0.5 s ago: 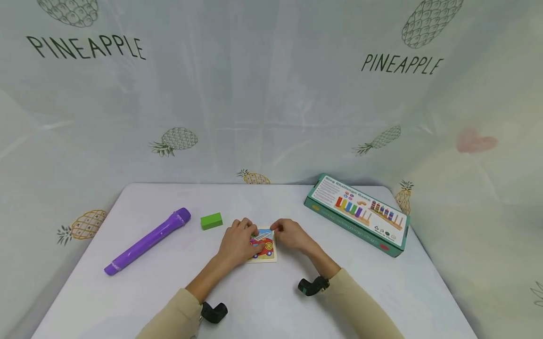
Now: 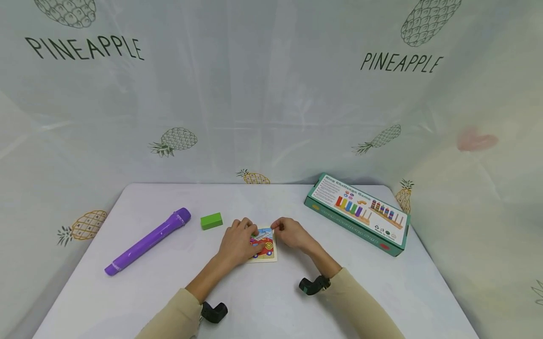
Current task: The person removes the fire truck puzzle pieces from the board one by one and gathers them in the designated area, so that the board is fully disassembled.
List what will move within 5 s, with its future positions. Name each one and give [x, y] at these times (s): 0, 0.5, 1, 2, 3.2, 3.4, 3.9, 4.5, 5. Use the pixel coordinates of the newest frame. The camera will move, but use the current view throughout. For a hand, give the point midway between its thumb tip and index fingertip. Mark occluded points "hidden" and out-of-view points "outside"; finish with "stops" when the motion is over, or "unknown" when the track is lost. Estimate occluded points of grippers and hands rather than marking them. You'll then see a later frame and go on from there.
blue puzzle piece with ladder and red tab: [269, 233] [267, 232] [269, 231] [305, 229] stops
left hand: [261, 244] [261, 245] [261, 245] [262, 246] [257, 248] [256, 249] [254, 250] stops
right hand: [275, 234] [271, 233] [275, 231] [311, 227] [311, 228] [310, 228] [302, 227] [268, 237] [265, 239]

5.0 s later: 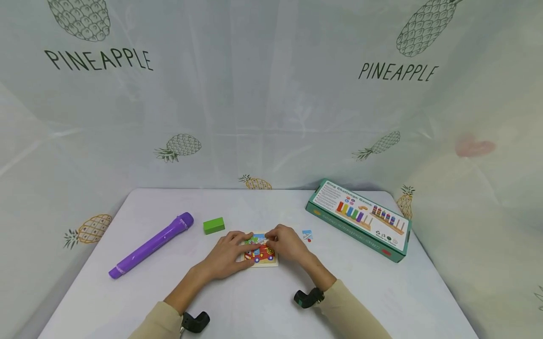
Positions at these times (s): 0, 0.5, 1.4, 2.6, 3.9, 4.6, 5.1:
blue puzzle piece with green tabs: [260, 237] [260, 237] [260, 237] [261, 236] [271, 231] [286, 222] [288, 229]
right hand: [266, 243] [267, 243] [267, 242] [266, 241] [278, 232] [291, 223] [294, 229]

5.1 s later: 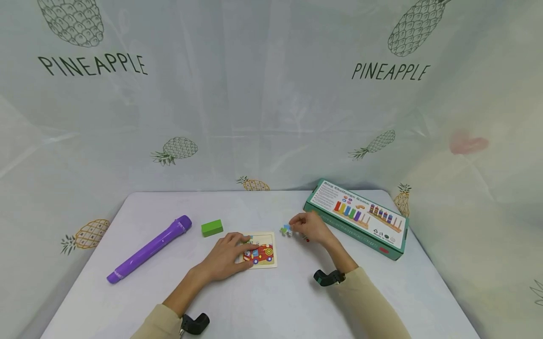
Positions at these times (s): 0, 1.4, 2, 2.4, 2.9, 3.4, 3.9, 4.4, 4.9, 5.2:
right hand: [292, 229] [296, 235] [295, 235] [295, 235] [296, 235] [295, 236] stops

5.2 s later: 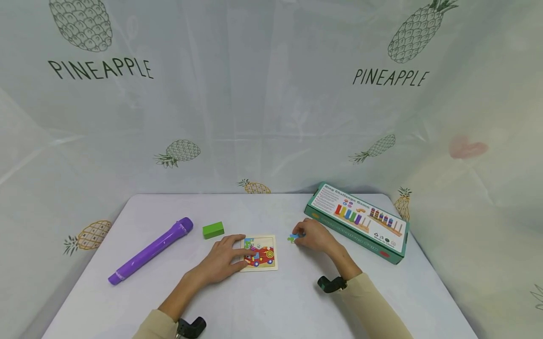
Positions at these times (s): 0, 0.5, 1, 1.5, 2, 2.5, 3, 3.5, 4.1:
right hand: [295, 242] [286, 239] [258, 247] [253, 251] stops

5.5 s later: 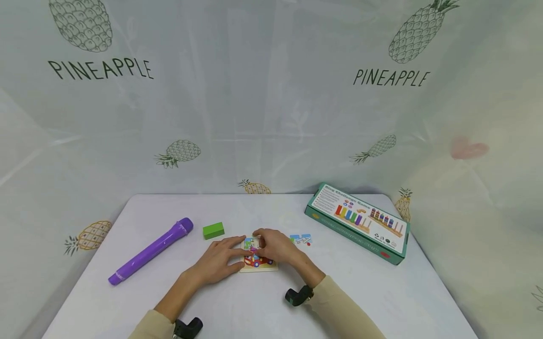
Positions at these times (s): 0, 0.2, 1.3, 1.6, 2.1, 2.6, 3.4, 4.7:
green and blue corner puzzle piece: [249, 242] [249, 241] [247, 242] [248, 241] [249, 242] [272, 231] [281, 238] [282, 241]
right hand: [253, 248] [253, 248] [251, 249] [252, 246] [253, 241] [277, 230] [286, 237] [284, 239]

